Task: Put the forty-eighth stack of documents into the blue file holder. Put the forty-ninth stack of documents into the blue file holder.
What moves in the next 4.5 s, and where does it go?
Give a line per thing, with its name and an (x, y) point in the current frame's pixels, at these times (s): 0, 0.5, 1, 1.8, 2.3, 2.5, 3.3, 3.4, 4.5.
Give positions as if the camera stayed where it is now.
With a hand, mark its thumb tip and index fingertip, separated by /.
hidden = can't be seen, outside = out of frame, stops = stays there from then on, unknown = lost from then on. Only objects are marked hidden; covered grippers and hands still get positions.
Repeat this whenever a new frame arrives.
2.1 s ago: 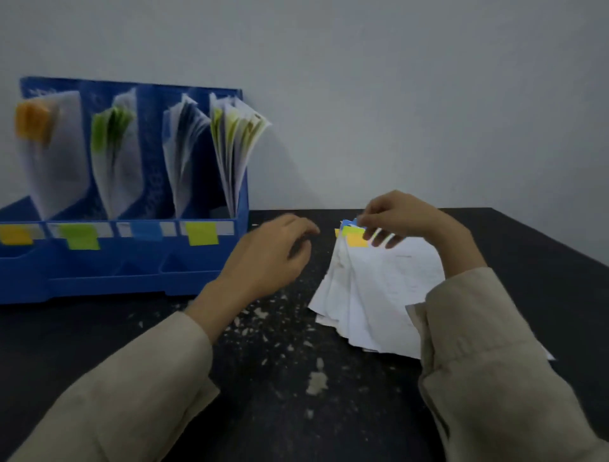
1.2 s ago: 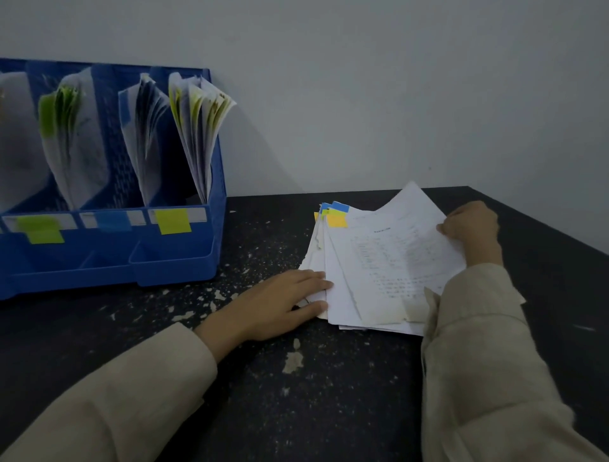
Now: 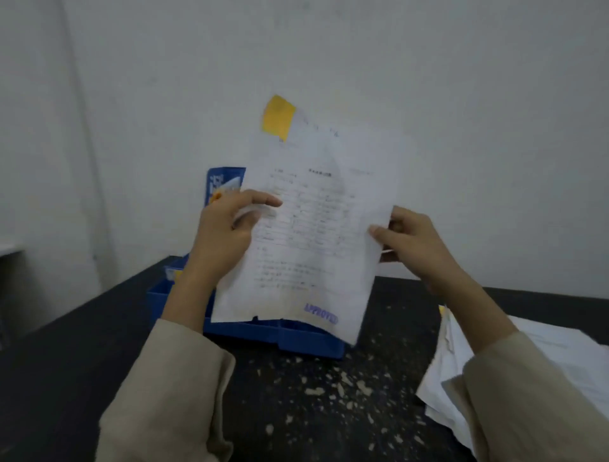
white stamped document with orange sticky note: (309, 227) (103, 222) (94, 162) (210, 208) (208, 204) (216, 194) (210, 220) (207, 221) (218, 221)
left hand: (254, 214)/(277, 202) (23, 228)/(38, 197) (72, 225)/(77, 171) (208, 239)/(183, 195) (196, 263)/(207, 263) (208, 258)/(214, 263) (196, 272)/(191, 258) (190, 270)/(192, 260) (193, 280)/(193, 267)
right hand: (370, 224)/(362, 215) (220, 223)/(206, 215) (206, 235)/(204, 210) (217, 244)/(205, 213) (206, 238)/(185, 220) (195, 241)/(176, 218) (211, 232)/(218, 232) (204, 223)/(212, 223) (190, 276)/(196, 265)

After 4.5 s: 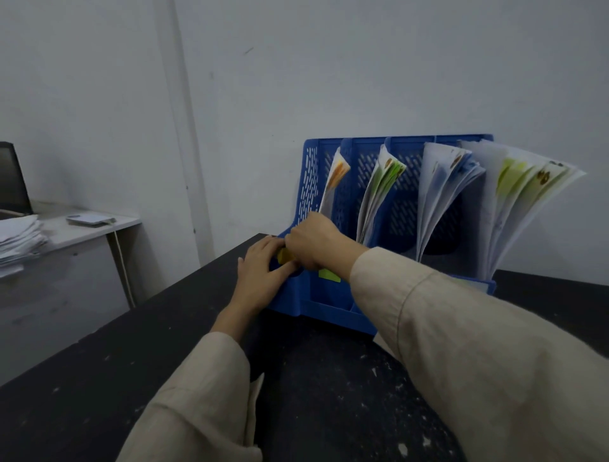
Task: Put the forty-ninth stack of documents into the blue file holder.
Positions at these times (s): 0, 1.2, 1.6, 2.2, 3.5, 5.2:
white typed document with yellow sticky note: hidden outside outside outside (559, 219) outside
left hand: (298, 260)/(296, 245) (458, 247)/(454, 225) outside outside (420, 200)/(450, 183) (593, 60)/outside
right hand: (295, 255)/(299, 243) (532, 274)/(498, 264) outside outside outside (537, 216)/(525, 196)

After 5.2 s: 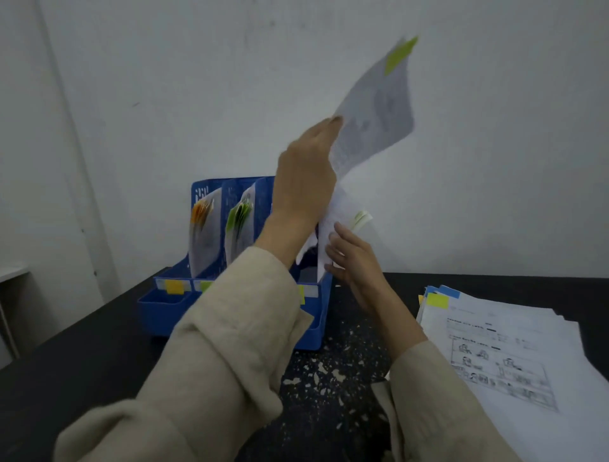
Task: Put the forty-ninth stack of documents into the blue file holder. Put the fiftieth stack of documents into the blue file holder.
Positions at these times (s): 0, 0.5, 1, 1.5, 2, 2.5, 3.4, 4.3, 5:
white typed document with yellow sticky note: (357, 138) (350, 202) (312, 216) (320, 226) (311, 218) (322, 229) (323, 232) hidden hidden
left hand: (317, 150)/(333, 117) (324, 261)/(342, 217) (316, 266)/(298, 217) (315, 264)/(311, 226) (313, 261)/(317, 255) (308, 269)/(316, 271) (331, 259)/(327, 271) (321, 268)/(318, 284) (423, 364)/(430, 352)
right hand: (329, 237)/(330, 222) (350, 221)/(345, 211) (339, 233)/(338, 215) (337, 236)/(332, 222) (344, 235)/(338, 222) (346, 235)/(341, 224) (342, 241)/(341, 223) (333, 254)/(326, 235) (588, 354)/outside

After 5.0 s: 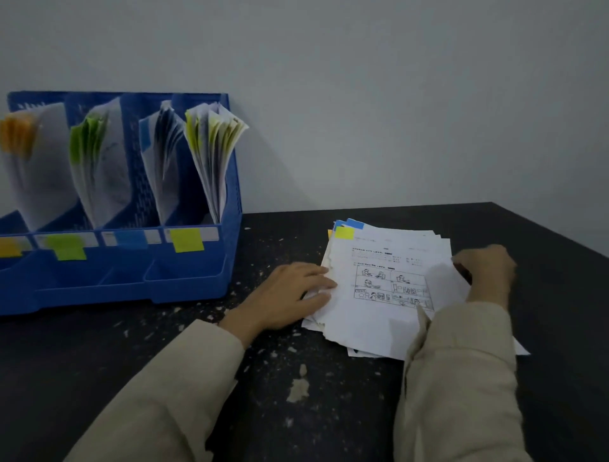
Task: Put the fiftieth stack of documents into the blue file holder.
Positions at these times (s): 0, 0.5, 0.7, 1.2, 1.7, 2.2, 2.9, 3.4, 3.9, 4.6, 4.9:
white comic worksheet with yellow sticky note: (392, 286) (395, 281) (397, 279) (406, 264) (342, 181) (121, 145) (107, 124) (183, 2) (214, 119) (205, 124) (202, 144)
left hand: (330, 293)/(337, 280) (332, 304)/(342, 281) (334, 305)/(343, 281) (333, 297)/(337, 269) (298, 218)/(302, 172) (46, 159)/(51, 98) (17, 127)/(13, 50) outside (226, 181)/(224, 134) (201, 189)/(200, 112) (219, 206)/(210, 142)
right hand: (456, 262)/(475, 262) (432, 255)/(447, 250) (438, 248)/(445, 241) (463, 219)/(460, 216) (408, 141)/(410, 140) (209, 138)/(190, 134) (216, 148)/(204, 141) (213, 161)/(204, 156) (231, 152)/(216, 157) (236, 152)/(239, 169) (236, 151)/(228, 165)

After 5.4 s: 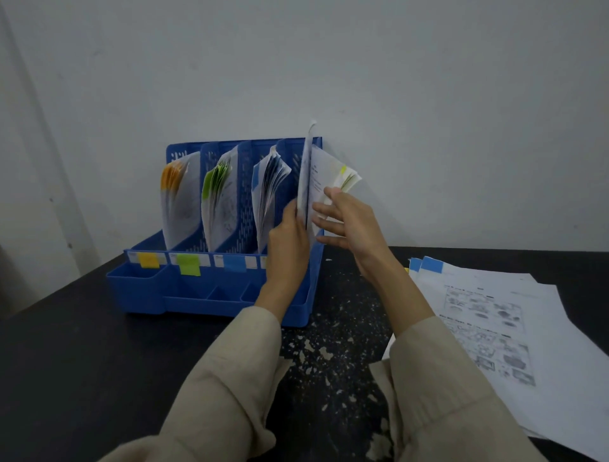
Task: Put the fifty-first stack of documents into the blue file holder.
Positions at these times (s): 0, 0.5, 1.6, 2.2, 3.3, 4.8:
white picture worksheet with blue sticky note: (487, 331) (487, 331) (487, 331) (484, 331) (454, 245) (159, 146)
left hand: (298, 216)/(295, 198) (294, 238)/(297, 250) (328, 225)/(331, 214) (426, 339)/(428, 319) (378, 249)/(406, 225) (101, 171)/(100, 120)
right hand: (331, 190)/(321, 189) (332, 188)/(320, 191) (448, 225)/(445, 222) (553, 312)/(565, 304) (528, 213)/(524, 212) (256, 135)/(276, 134)

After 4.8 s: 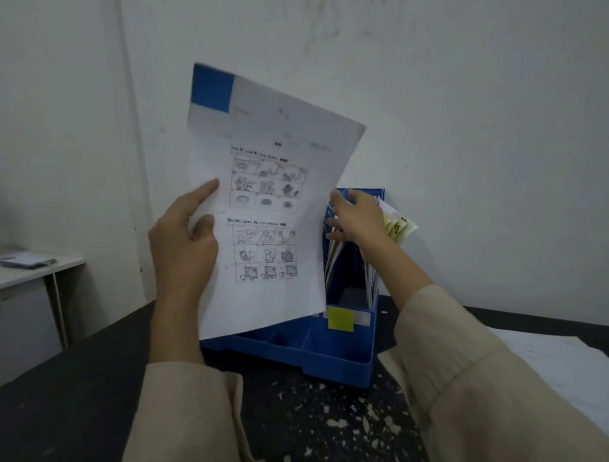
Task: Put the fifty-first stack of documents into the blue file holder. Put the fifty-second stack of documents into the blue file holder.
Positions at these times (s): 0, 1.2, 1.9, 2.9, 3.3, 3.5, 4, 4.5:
white picture worksheet with blue sticky note: (266, 205) (340, 208) (328, 235) (324, 230) (331, 239) (326, 238) (335, 240) (335, 240)
left hand: (206, 218)/(213, 177) (317, 256)/(315, 246) (296, 269)/(301, 266) (269, 297)/(265, 285) stops
right hand: (333, 190)/(348, 188) (362, 181)/(348, 109) (320, 228)/(326, 238) (313, 260)/(312, 252) (312, 281)/(320, 290) (312, 272)/(315, 270) (317, 287)/(320, 286) (324, 288)/(319, 280)

